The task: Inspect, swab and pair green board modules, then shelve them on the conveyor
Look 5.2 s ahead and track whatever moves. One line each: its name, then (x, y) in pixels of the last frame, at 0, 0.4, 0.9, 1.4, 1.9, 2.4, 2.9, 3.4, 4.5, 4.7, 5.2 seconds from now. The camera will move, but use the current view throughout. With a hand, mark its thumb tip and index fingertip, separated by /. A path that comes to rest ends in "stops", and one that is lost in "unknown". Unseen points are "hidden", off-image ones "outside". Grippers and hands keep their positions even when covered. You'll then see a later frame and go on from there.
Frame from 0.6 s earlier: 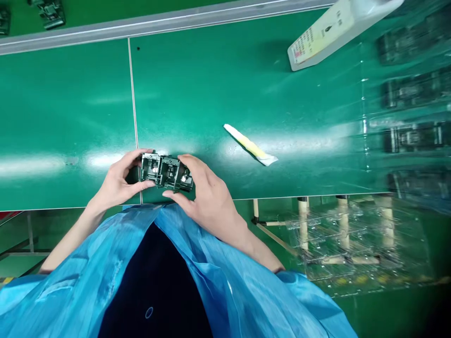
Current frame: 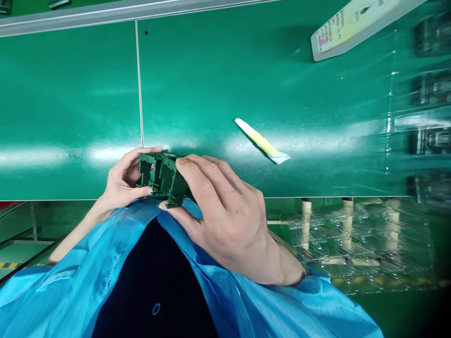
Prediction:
green board module: (148, 172) (151, 171) (149, 170) (151, 177) (145, 184) (145, 182) (143, 181) (141, 179) (152, 169) (159, 168) (159, 168)
green board module: (173, 180) (175, 180) (183, 177) (186, 172) (183, 184) (182, 182) (180, 181) (179, 180) (180, 169) stops
white swab with yellow tape: (261, 142) (261, 142) (261, 142) (261, 142) (261, 142) (261, 142) (261, 142) (261, 142) (261, 142) (261, 142) (262, 152)
left hand: (157, 194)/(153, 150) (158, 194)/(154, 149) (156, 188)/(148, 143) (166, 196)/(157, 141) (155, 201)/(133, 155) (157, 203)/(135, 155) (157, 206)/(135, 156) (156, 198)/(140, 156) (161, 187)/(150, 145) (162, 193)/(147, 143) (174, 190)/(181, 157)
right hand: (166, 196)/(171, 159) (168, 196)/(173, 159) (175, 188)/(179, 150) (185, 192)/(190, 145) (171, 198)/(183, 151) (168, 201)/(179, 153) (168, 200)/(177, 154) (164, 203)/(176, 155) (169, 186)/(176, 148) (182, 192)/(198, 145) (256, 157)/(256, 153)

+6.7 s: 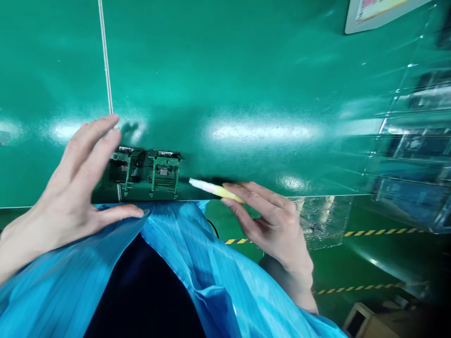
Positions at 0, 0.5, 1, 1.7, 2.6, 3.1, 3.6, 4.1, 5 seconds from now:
green board module: (125, 168) (126, 173) (125, 181) (125, 181) (122, 181) (121, 181) (115, 173) (130, 169) (129, 186)
green board module: (164, 172) (164, 172) (164, 172) (164, 172) (164, 172) (164, 172) (164, 172) (167, 169) (178, 201)
white swab with yellow tape: (221, 192) (178, 196) (159, 192) (149, 193) (138, 193) (136, 194) (263, 161) (260, 151) (260, 151)
left hand: (143, 210)/(123, 130) (130, 189)/(126, 146) (133, 198)/(125, 155) (131, 198)/(127, 155) (126, 198)/(123, 164) (127, 199)/(122, 164) (117, 192)/(106, 152) (137, 187)/(116, 132) (137, 208)/(128, 153)
right hand: (223, 197)/(214, 187) (184, 198)/(178, 190) (167, 198)/(162, 191) (152, 199)/(150, 192) (147, 205)/(141, 192) (142, 204)/(137, 189) (258, 171)/(255, 152) (164, 183)/(166, 140) (156, 211)/(173, 155)

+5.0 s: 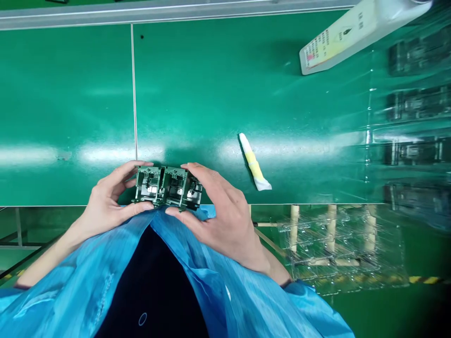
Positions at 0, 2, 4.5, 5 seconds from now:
green board module: (182, 188) (230, 162) hidden hidden
right hand: (167, 201)/(179, 159) (218, 186)/(242, 159) unknown

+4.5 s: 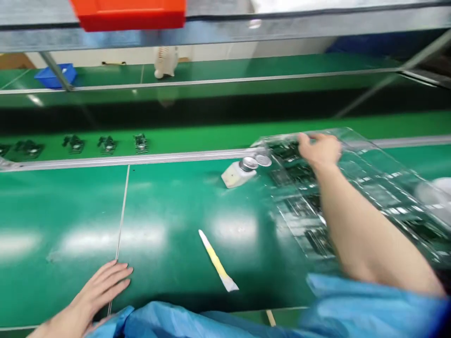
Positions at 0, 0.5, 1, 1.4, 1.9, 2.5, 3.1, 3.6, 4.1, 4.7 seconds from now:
green board module: (141, 146) (145, 143) (120, 142) (105, 169) (117, 242) (117, 242) (117, 242) (108, 276) (106, 276) (110, 276)
green board module: hidden hidden hidden (129, 141) (129, 141) (147, 171) (145, 254) (142, 267) stops
left hand: (118, 297)/(133, 273) (153, 144)/(150, 135) (122, 141)/(119, 136) (108, 163)/(110, 162) (128, 181)/(125, 165) (150, 179)/(146, 156) (102, 248)/(104, 212) (108, 267)/(112, 256) (107, 274)/(109, 251) (112, 268)/(115, 263)
right hand: (301, 120)/(307, 145) (286, 269)/(283, 257) (275, 263)/(270, 262) (272, 263)/(267, 264) (225, 270)/(221, 263) (220, 282)/(219, 271) (138, 273)/(158, 240) (140, 284)/(151, 252) stops

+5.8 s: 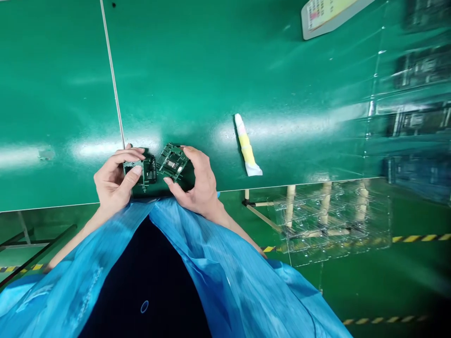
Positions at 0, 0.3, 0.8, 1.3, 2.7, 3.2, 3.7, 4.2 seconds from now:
green board module: (140, 171) (142, 172) hidden hidden (126, 175) (126, 176) (134, 180) (134, 177)
green board module: (173, 161) (176, 166) (166, 178) (160, 180) (147, 180) (160, 176) (169, 179) (166, 177)
left hand: (144, 166)/(140, 162) (136, 173)/(128, 138) (166, 164)/(174, 150) (163, 173)/(169, 149) (138, 193)/(135, 149) (140, 195)/(125, 149) (143, 199)/(132, 151) (142, 196)/(129, 150)
right hand: (167, 177)/(179, 147) (167, 185)/(181, 150) (158, 192)/(166, 155) (156, 192)/(162, 154) (152, 200)/(151, 157) (159, 197)/(157, 151) (165, 197)/(168, 152) (160, 198)/(165, 157)

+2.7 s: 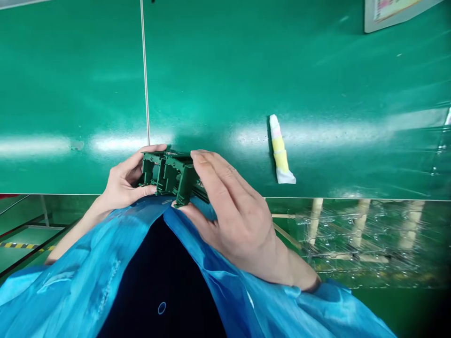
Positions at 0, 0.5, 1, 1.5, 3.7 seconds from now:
green board module: (154, 172) (154, 173) (162, 177) (159, 174) hidden
green board module: (181, 179) (193, 176) (197, 179) (194, 177) (232, 172)
right hand: (178, 200)/(184, 155) (186, 198)/(190, 150) (191, 199)/(199, 151) (186, 199)/(195, 157) (229, 198)/(228, 226)

